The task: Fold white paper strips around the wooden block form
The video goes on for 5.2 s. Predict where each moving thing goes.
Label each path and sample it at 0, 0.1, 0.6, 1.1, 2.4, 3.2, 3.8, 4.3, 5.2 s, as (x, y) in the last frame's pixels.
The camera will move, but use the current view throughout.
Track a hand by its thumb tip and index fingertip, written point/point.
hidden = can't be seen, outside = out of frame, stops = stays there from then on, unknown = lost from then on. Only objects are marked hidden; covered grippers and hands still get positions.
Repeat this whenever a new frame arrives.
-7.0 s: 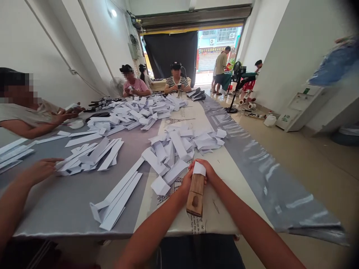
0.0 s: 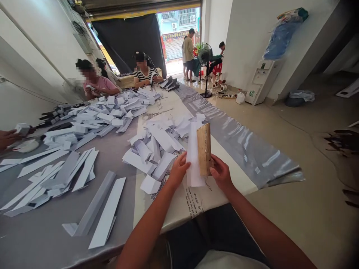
wooden block form: (204, 149) (204, 149) (207, 148) (210, 147) (187, 154) (186, 156) (186, 158) (188, 159) (187, 161)
white paper strip: (194, 155) (195, 153) (185, 152) (186, 152) (183, 158) (183, 162) (184, 163) (186, 165) (185, 168)
left hand: (192, 161)/(190, 153) (196, 165)/(196, 157) (191, 162)/(192, 157) (196, 163)/(192, 159) (184, 154)/(195, 154) (188, 158)/(193, 154) (186, 157)/(194, 154) (189, 160)/(196, 155) (189, 163)/(192, 153)
right hand: (208, 167)/(207, 155) (208, 167)/(207, 155) (212, 163)/(208, 155) (218, 162)/(208, 157) (201, 169)/(197, 160) (197, 173)/(194, 171) (197, 181)/(194, 164) (200, 176)/(195, 173) (200, 179)/(195, 175)

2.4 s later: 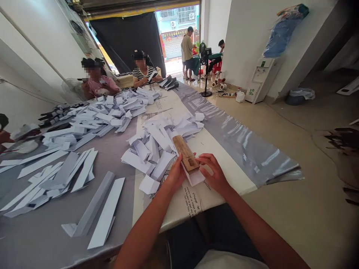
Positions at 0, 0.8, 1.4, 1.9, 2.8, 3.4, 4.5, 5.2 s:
wooden block form: (186, 153) (185, 156) (185, 157) stops
white paper strip: (182, 158) (182, 161) (183, 163) (184, 164) (183, 167) (183, 168) (180, 162) (196, 172)
left hand: (183, 154)/(194, 153) (186, 157)/(192, 153) (185, 156)/(193, 153) (188, 160)/(194, 154) stops
right hand: (199, 169)/(195, 159) (196, 173)/(193, 170) (196, 181)/(193, 164) (199, 176)/(194, 173) (198, 179)/(194, 174) (196, 188)/(189, 170) (196, 180)/(196, 168) (203, 173)/(203, 165)

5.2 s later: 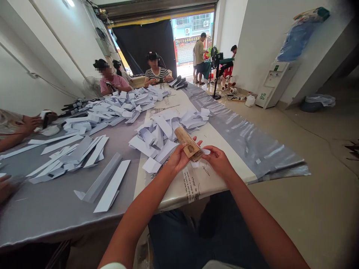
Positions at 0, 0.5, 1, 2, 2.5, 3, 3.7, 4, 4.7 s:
wooden block form: (188, 143) (191, 144) (189, 145) (195, 148) (196, 148) (197, 149) (199, 150) (199, 150) (197, 148)
white paper strip: (196, 155) (198, 154) (193, 159) (204, 154) (204, 153) (206, 154) (208, 156) (210, 156) (199, 168)
left hand: (188, 144)/(196, 138) (191, 144)/(199, 139) (188, 143)/(199, 139) (192, 146)/(205, 144) (191, 145)/(204, 144) (195, 147)/(208, 145) (196, 147)/(209, 148) (197, 148)/(208, 147) (196, 147)/(205, 147)
right hand: (203, 156)/(203, 149) (207, 156)/(208, 153) (202, 164)/(200, 153) (210, 166)/(209, 164) (210, 163)/(213, 153) (207, 164)/(212, 156) (212, 167)/(212, 163) (215, 165)/(216, 164) (209, 166)/(206, 159)

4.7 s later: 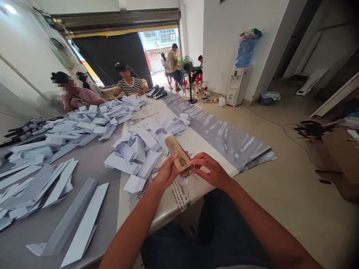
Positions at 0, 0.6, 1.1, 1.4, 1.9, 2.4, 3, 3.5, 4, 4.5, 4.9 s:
wooden block form: (179, 155) (195, 145) (191, 146) (192, 148) (193, 151) (192, 150) (194, 149) (195, 145) (189, 148) (180, 146) (174, 146)
white paper strip: (184, 176) (187, 135) (184, 139) (186, 140) (184, 142) (184, 143) (186, 142) (186, 141) (183, 152) (186, 162) (185, 161)
left hand: (178, 154)/(187, 152) (177, 161)/(176, 145) (185, 160)/(184, 158) (186, 160)/(186, 157) (189, 167)/(192, 159) (188, 164)/(191, 155) (188, 166)/(192, 158) (178, 156)/(176, 151) (192, 169)/(187, 150) (189, 166)/(180, 151) (185, 163)/(174, 150)
right hand: (194, 172)/(189, 166) (198, 167)/(201, 161) (190, 167)/(195, 161) (192, 167)/(197, 161) (194, 166)/(199, 161) (194, 167)/(198, 162) (192, 167)/(198, 162) (193, 165)/(198, 159) (195, 167)/(193, 158) (197, 162)/(196, 157) (194, 158)/(193, 158)

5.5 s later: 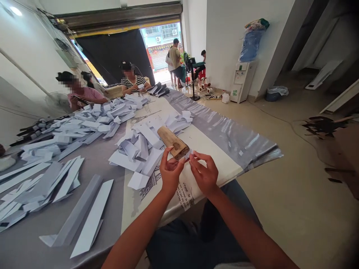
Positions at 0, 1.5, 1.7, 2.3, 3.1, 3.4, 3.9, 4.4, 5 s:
wooden block form: (173, 143) (191, 153) (191, 153) (192, 157) (193, 157) (194, 155) (191, 154) (189, 150) (187, 153)
white paper strip: (186, 156) (184, 132) (186, 135) hidden hidden hidden (184, 133) (181, 126) (175, 127)
left hand: (185, 160)/(173, 147) (199, 175)/(191, 161) (201, 175)/(193, 160) (200, 175)/(192, 157) (202, 176)/(191, 157) (203, 175)/(193, 158) (201, 174)/(193, 159) (184, 152)/(187, 150) (185, 145)/(188, 142)
right hand: (193, 164)/(189, 157) (198, 173)/(196, 168) (197, 173)/(197, 166) (198, 174)/(198, 164) (198, 174)/(198, 165) (199, 173)/(198, 165) (198, 172)/(197, 166) (198, 169)/(196, 167) (182, 125)/(186, 127)

